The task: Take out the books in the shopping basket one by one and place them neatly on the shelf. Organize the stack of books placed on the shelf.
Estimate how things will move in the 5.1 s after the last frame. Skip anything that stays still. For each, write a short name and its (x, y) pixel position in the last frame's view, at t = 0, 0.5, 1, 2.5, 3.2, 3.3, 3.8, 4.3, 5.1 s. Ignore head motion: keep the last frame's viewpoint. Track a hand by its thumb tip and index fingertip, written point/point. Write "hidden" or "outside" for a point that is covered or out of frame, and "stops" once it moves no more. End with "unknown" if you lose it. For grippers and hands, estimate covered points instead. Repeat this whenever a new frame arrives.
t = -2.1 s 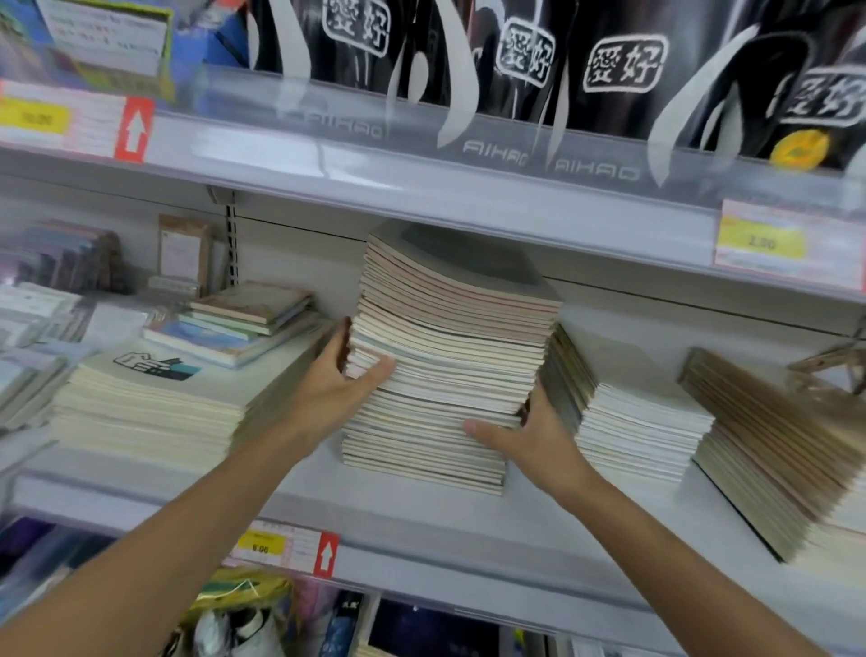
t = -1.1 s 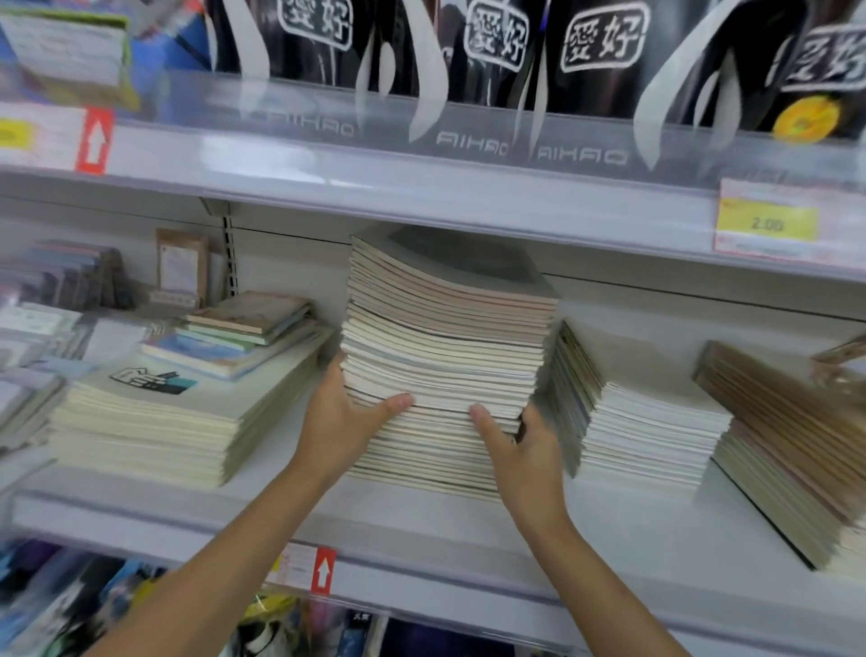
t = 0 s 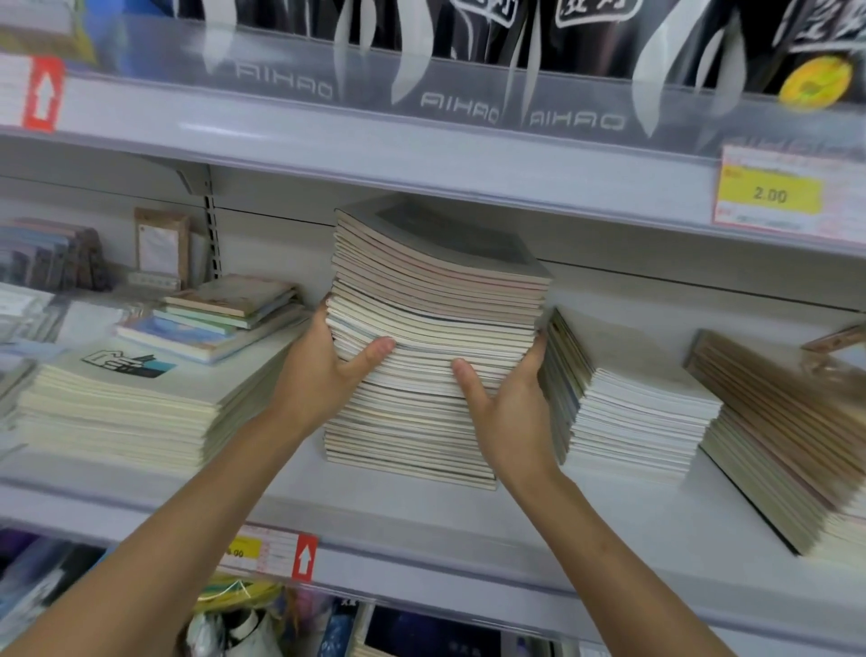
left hand: (390, 342)/(361, 310) (400, 356)/(373, 315) (414, 260)/(337, 183) (403, 414)/(349, 346) (379, 419)/(358, 384) (379, 416)/(357, 381) (371, 469)/(354, 390) (373, 430)/(300, 315) (419, 369)/(416, 293)
right hand: (456, 361)/(526, 320) (477, 340)/(516, 302) (481, 307)/(560, 240) (434, 427)/(479, 383) (458, 449)/(467, 427) (458, 448)/(467, 426) (454, 483)/(478, 422) (474, 451)/(533, 370) (483, 385)/(495, 312)

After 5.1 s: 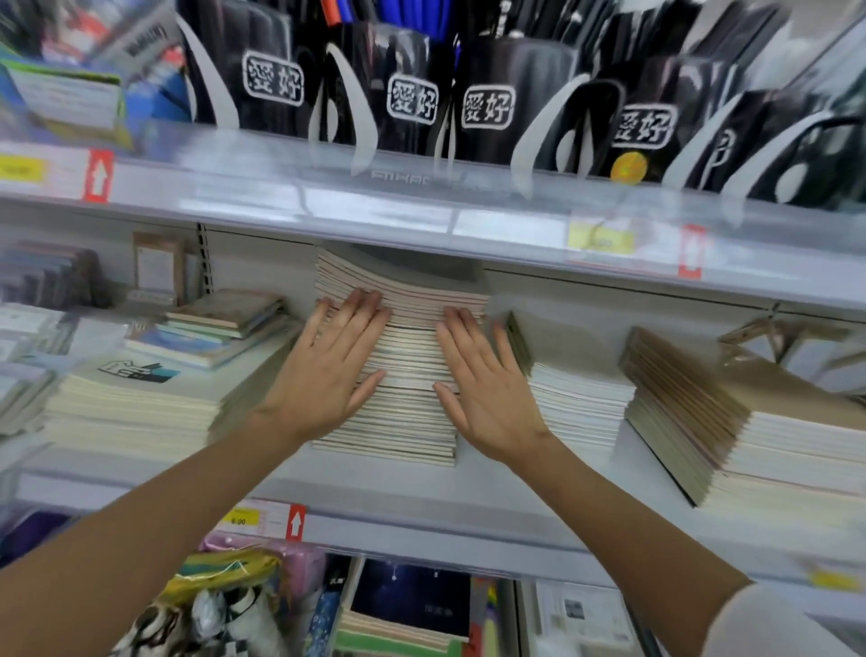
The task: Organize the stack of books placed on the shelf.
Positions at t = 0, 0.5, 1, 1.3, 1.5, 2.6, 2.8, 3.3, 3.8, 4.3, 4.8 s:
left hand: (385, 368)/(381, 307) (537, 395)/(527, 369) (537, 343)/(520, 349) (539, 350)/(519, 338) (544, 356)/(517, 355) (529, 352)/(519, 359) (533, 348)/(519, 349) (529, 329)/(520, 343) (542, 442)/(568, 393) (546, 448)/(570, 388) (555, 435)/(509, 363)
right hand: (437, 379)/(445, 321) (654, 404)/(671, 380) (644, 370)/(617, 374) (633, 369)/(612, 369) (644, 381)/(603, 385) (651, 371)/(628, 371) (636, 371)/(611, 371) (619, 352)/(602, 358) (604, 445)/(599, 395) (592, 453)/(598, 392) (580, 443)/(593, 401)

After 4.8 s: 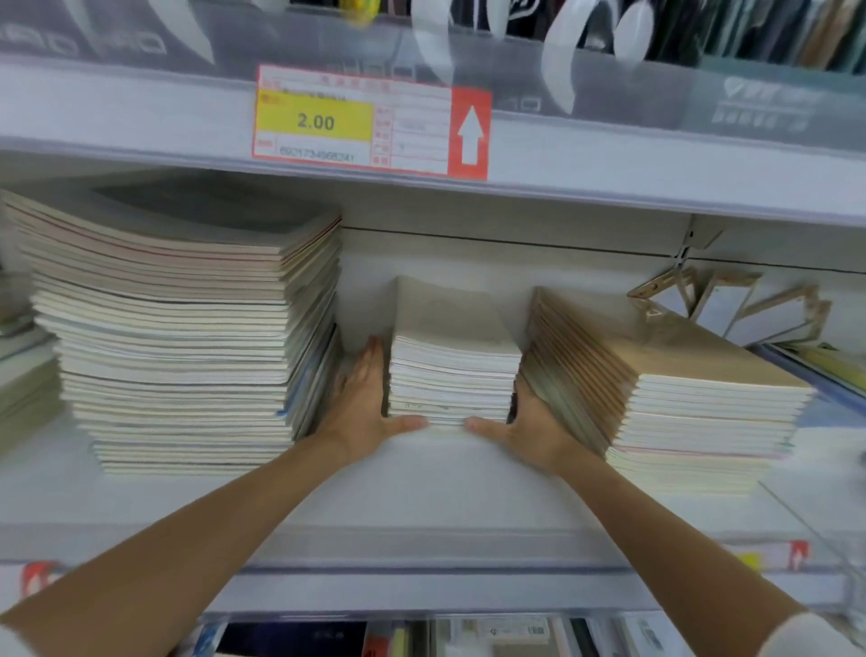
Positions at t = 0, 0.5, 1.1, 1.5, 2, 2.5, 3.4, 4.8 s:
left hand: (434, 420)/(387, 339) (426, 415)/(411, 361) (427, 416)/(413, 362) (422, 419)/(410, 368) (420, 437)/(406, 366) (416, 425)/(405, 373) (404, 409)/(401, 385) (425, 431)/(441, 367)
right hand: (465, 427)/(484, 376) (460, 422)/(468, 397) (458, 437)/(467, 402) (464, 435)/(473, 406) (462, 441)/(476, 403) (477, 437)/(478, 420) (483, 422)/(497, 440) (482, 435)/(479, 374)

